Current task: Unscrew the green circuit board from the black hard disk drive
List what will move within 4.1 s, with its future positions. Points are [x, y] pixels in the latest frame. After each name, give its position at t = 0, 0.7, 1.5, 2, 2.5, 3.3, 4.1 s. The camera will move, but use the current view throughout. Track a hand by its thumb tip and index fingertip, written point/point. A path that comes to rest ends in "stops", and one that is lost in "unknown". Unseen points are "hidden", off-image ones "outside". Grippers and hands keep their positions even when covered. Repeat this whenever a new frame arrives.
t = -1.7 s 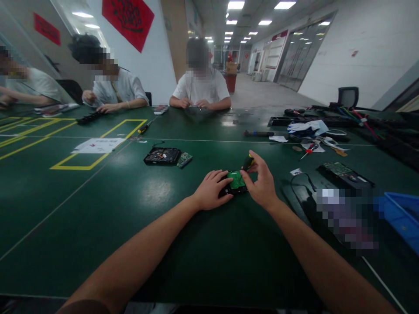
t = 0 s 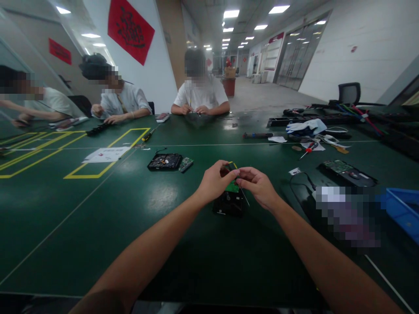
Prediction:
black hard drive with green circuit board: [229, 199] [229, 199] [221, 194] [224, 193] stops
black and yellow screwdriver: [237, 179] [205, 195] [204, 191] [200, 192] [217, 158] [220, 164] [220, 163]
left hand: [247, 173]/[240, 169] [222, 178]/[222, 183] [217, 176]/[217, 180] [214, 176]/[214, 181] [229, 153]/[228, 146] [230, 161]/[234, 151] [229, 161]/[233, 151]
right hand: [246, 183]/[246, 173] [252, 175]/[250, 176] [219, 214]/[226, 189] [233, 214]/[228, 191] stops

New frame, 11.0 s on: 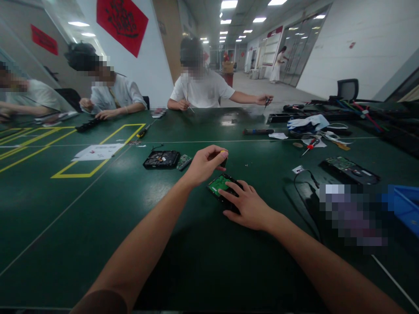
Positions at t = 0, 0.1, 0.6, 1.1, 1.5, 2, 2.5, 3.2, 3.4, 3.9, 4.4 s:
left hand: [237, 155]/[236, 156] [238, 156]/[232, 157] [234, 150]/[238, 156] [240, 157]/[238, 156] [236, 155]/[236, 156] [229, 153]/[234, 154] [232, 151]/[233, 156] [234, 152]/[233, 157] [233, 152]/[239, 159] [236, 153]/[236, 156] [232, 153]/[235, 154]

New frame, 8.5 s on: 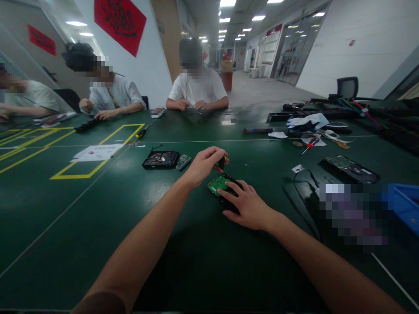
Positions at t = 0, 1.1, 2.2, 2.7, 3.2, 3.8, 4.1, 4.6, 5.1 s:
left hand: [234, 152]/[235, 157] [233, 151]/[235, 157] [236, 154]/[235, 158] [236, 158]/[240, 155] [237, 158]/[232, 155] [232, 154]/[238, 150] [234, 155]/[238, 151] [235, 160]/[236, 151] [237, 162]/[233, 154]

